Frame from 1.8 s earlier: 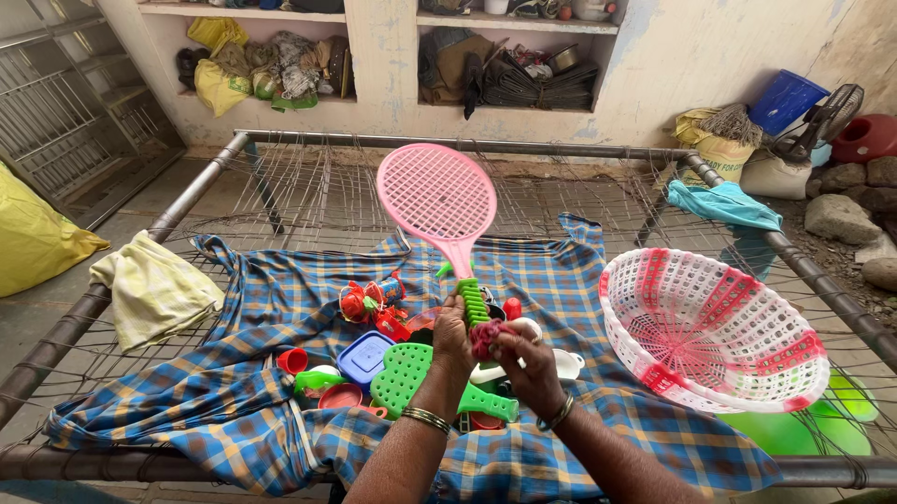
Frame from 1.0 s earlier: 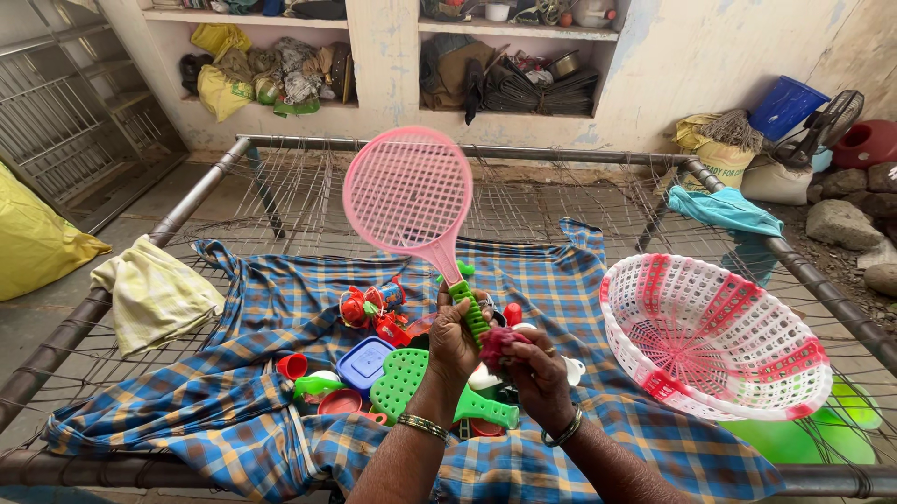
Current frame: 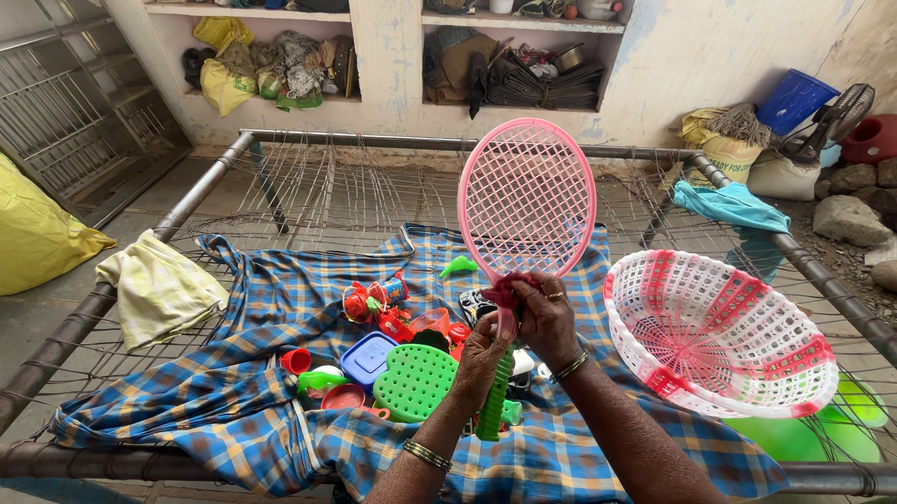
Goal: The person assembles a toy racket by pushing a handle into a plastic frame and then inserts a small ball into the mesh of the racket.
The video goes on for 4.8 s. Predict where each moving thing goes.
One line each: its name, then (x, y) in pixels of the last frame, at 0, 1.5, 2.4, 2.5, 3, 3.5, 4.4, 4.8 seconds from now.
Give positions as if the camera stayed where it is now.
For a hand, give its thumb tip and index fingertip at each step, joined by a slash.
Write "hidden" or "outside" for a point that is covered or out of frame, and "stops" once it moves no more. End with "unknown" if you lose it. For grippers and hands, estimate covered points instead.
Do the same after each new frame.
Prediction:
pink toy racket with green handle: (524, 218) (520, 302) (534, 333) (529, 341) (524, 352) (507, 314) (482, 293) (496, 298)
small dark red cloth: (509, 290) (535, 296) (500, 317) (483, 336) (566, 270) (507, 311) (517, 330) (510, 311)
left hand: (510, 334)/(510, 313) (492, 371)/(490, 329) (501, 354)/(504, 329) (490, 338)/(492, 326) (492, 341)/(501, 321) (461, 311)/(474, 295) (427, 301)/(437, 284) (440, 306)/(451, 286)
right hand: (514, 301)/(512, 284) (541, 303)/(538, 291) (511, 328)/(502, 312) (488, 348)/(476, 337) (566, 274)/(568, 257) (498, 360)/(486, 340) (522, 338)/(512, 336) (505, 326)/(494, 321)

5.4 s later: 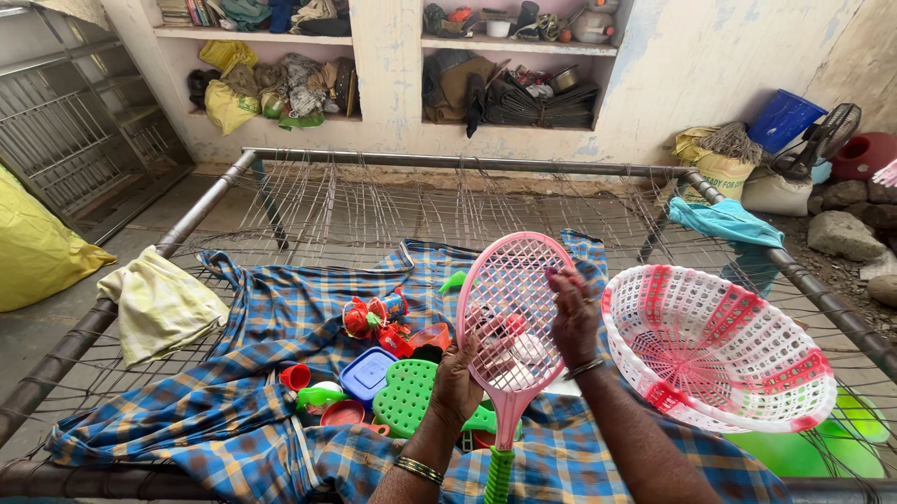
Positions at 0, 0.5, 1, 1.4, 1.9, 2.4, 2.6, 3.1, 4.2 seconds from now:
pink toy racket with green handle: (516, 329) (510, 330) (526, 329) (518, 339) (478, 305) (472, 303) (471, 302) (459, 284) (504, 314)
small dark red cloth: (559, 280) (508, 298) (537, 274) (560, 254) (485, 351) (497, 331) (487, 343) (496, 348) (477, 339)
left hand: (470, 337)/(482, 316) (454, 330)/(485, 316) (463, 334)/(489, 323) (461, 337)/(493, 326) (421, 324)/(456, 305) (411, 331)/(431, 301) (413, 330)/(440, 305) (402, 316)/(421, 284) (433, 336)/(467, 318)
right hand: (560, 291)/(550, 276) (512, 313)/(499, 299) (473, 332)/(464, 311) (568, 261)/(560, 244) (473, 390)/(461, 369) (507, 352)/(498, 338) (479, 374)/(477, 365) (498, 368)/(492, 355) (490, 357)/(474, 344)

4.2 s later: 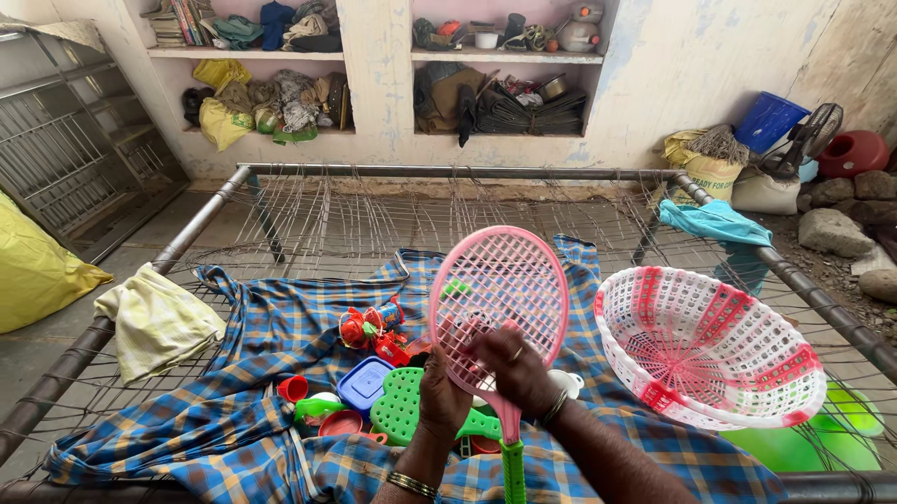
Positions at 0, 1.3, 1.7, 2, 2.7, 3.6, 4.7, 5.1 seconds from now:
pink toy racket with green handle: (500, 322) (523, 334) (497, 302) (472, 295) (515, 319) (524, 326) (534, 346) (534, 346)
small dark red cloth: (474, 347) (483, 309) (486, 335) (512, 332) (563, 326) (479, 349) (529, 302) (561, 291)
left hand: (431, 344)/(464, 326) (467, 332)/(488, 320) (466, 314)/(470, 295) (508, 318)/(464, 281) (457, 314)/(434, 286) (457, 320)/(471, 307) (475, 331)/(487, 319) (475, 340)/(488, 323)
right hand: (487, 365)/(471, 352) (483, 333)/(479, 317) (484, 373)/(483, 338) (501, 354)/(504, 325) (567, 340)/(565, 312) (480, 383)/(474, 362) (528, 314)/(526, 302) (569, 300)/(567, 288)

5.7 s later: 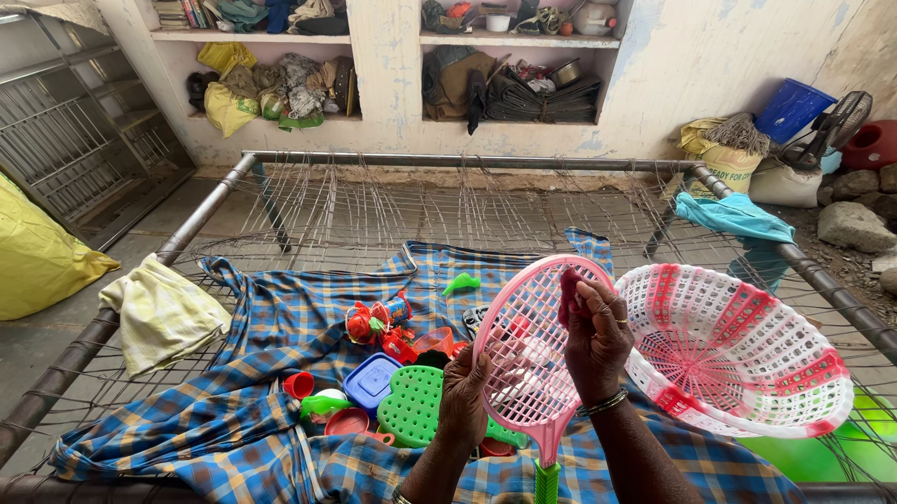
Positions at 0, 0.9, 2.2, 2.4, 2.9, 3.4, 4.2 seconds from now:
pink toy racket with green handle: (541, 358) (552, 357) (532, 356) (527, 349) (533, 350) (545, 352) (515, 339)
small dark red cloth: (570, 291) (504, 324) (593, 278) (591, 294) (582, 286) (486, 327) (561, 289)
left hand: (484, 356)/(496, 341) (488, 359)/(501, 340) (470, 355)/(481, 340) (460, 353)/(473, 331) (470, 355)/(484, 338) (473, 360)/(487, 341) (447, 347)/(461, 327)
right hand: (572, 301)/(578, 286) (496, 350)/(493, 336) (597, 288)/(596, 277) (594, 305)/(595, 293) (574, 302)/(580, 290) (491, 350)/(485, 335) (566, 303)/(560, 291)

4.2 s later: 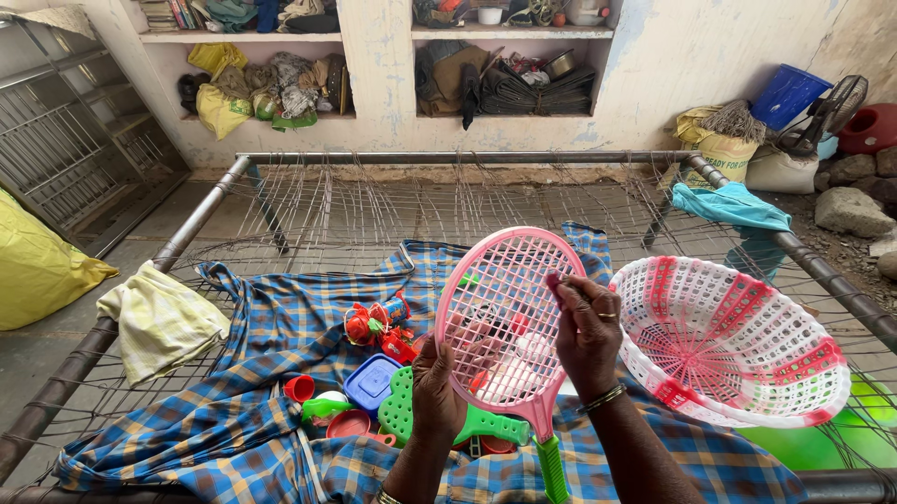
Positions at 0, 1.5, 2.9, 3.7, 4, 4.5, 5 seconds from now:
pink toy racket with green handle: (512, 336) (506, 325) (496, 315) (480, 312) (473, 311) (478, 306) (521, 324)
small dark red cloth: (556, 284) (481, 338) (472, 356) (538, 326) (525, 326) (487, 356) (464, 354)
left hand: (444, 346)/(457, 325) (431, 345)/(441, 326) (424, 343)/(440, 325) (401, 339)/(411, 310) (399, 342)/(405, 311) (402, 335)/(407, 305) (435, 344)/(458, 335)
right hand: (561, 298)/(556, 287) (488, 354)/(478, 342) (473, 384)/(466, 367) (536, 331)/(540, 319) (530, 349)/(527, 331) (490, 383)/(482, 376) (470, 390)/(466, 380)

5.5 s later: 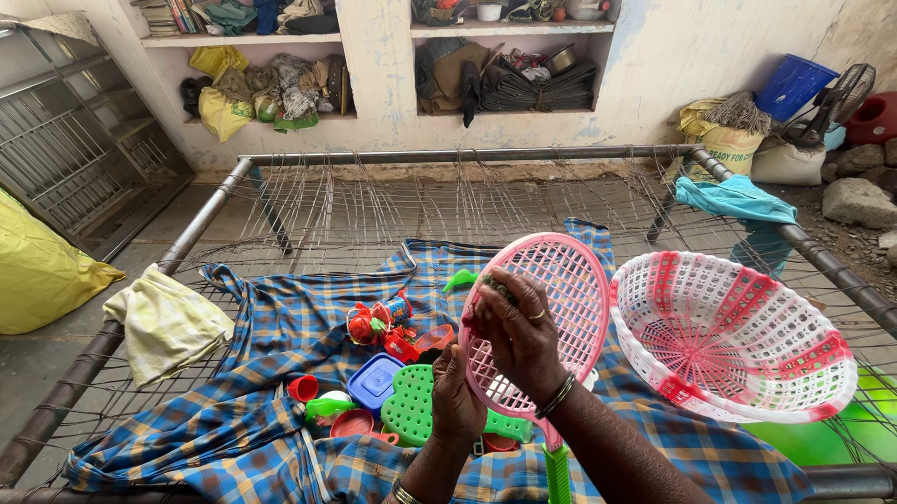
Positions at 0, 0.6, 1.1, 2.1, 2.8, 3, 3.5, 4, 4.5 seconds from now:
pink toy racket with green handle: (544, 343) (500, 314) (475, 303) (467, 304) (500, 328) (523, 341) (533, 355) (540, 363) (549, 362)
small dark red cloth: (479, 316) (456, 370) (505, 348) (524, 325) (569, 288) (578, 269) (554, 271) (545, 283) (535, 300)
left hand: (453, 347)/(474, 332) (408, 334)/(443, 313) (379, 330)/(401, 300) (371, 330)/(390, 303) (408, 340)/(430, 318) (436, 350)/(452, 331) (461, 359)/(479, 341) (468, 360)/(488, 344) (473, 360)/(493, 342)
right hand: (477, 314)/(478, 292) (470, 394)/(455, 383) (505, 367)/(502, 362) (527, 351)/(519, 332) (572, 291)/(573, 281) (581, 268)/(584, 260) (543, 274)/(555, 263) (532, 287)/(541, 278) (520, 304)/(528, 294)

